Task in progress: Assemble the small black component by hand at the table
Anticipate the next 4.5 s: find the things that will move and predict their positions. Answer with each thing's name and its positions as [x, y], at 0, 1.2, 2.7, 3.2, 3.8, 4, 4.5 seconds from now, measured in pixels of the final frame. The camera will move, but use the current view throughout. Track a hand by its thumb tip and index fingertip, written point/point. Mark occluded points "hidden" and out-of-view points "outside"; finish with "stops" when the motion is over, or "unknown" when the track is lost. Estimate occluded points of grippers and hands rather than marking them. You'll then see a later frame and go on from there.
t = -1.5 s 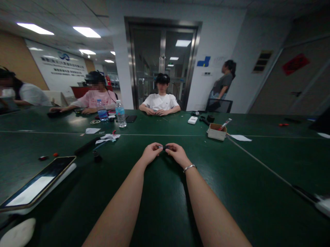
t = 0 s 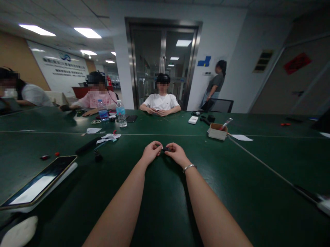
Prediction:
small metal-tipped USB connector: [162, 148] [162, 147] [161, 148] [163, 148] [159, 149] [155, 144] [157, 143]
left hand: [163, 147]/[162, 145] [163, 145]/[162, 146] [163, 147]/[162, 147] [163, 147]/[163, 147] [161, 143]/[161, 147] [156, 139]/[157, 144] [158, 141]/[158, 141]

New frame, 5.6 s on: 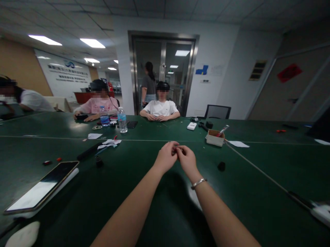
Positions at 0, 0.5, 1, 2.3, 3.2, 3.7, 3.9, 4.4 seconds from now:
black charger block: [100, 163] [107, 159] [113, 156] hidden [166, 153] stops
small metal-tipped USB connector: [177, 147] [224, 149] [226, 158] [228, 162] stops
small metal-tipped USB connector: [97, 158] hidden hidden hidden [163, 150] [161, 151] stops
left hand: [179, 152]/[181, 145] [112, 141]/[98, 139] [122, 154]/[124, 149] [163, 154]/[166, 149] [162, 151]/[164, 149] [160, 148]/[161, 153] stops
right hand: [175, 146]/[174, 148] [222, 150]/[223, 148] [223, 157]/[226, 158] [223, 152]/[237, 147] [167, 151]/[166, 150] [165, 152]/[163, 148] stops

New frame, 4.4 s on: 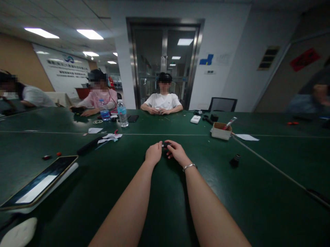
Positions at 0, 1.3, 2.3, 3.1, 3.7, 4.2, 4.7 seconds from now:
left hand: [161, 141]/[162, 149] [163, 143]/[164, 143] [163, 143]/[164, 143] [161, 142]/[163, 143] [160, 141]/[162, 142] [162, 144]/[164, 142] [164, 148]/[164, 143]

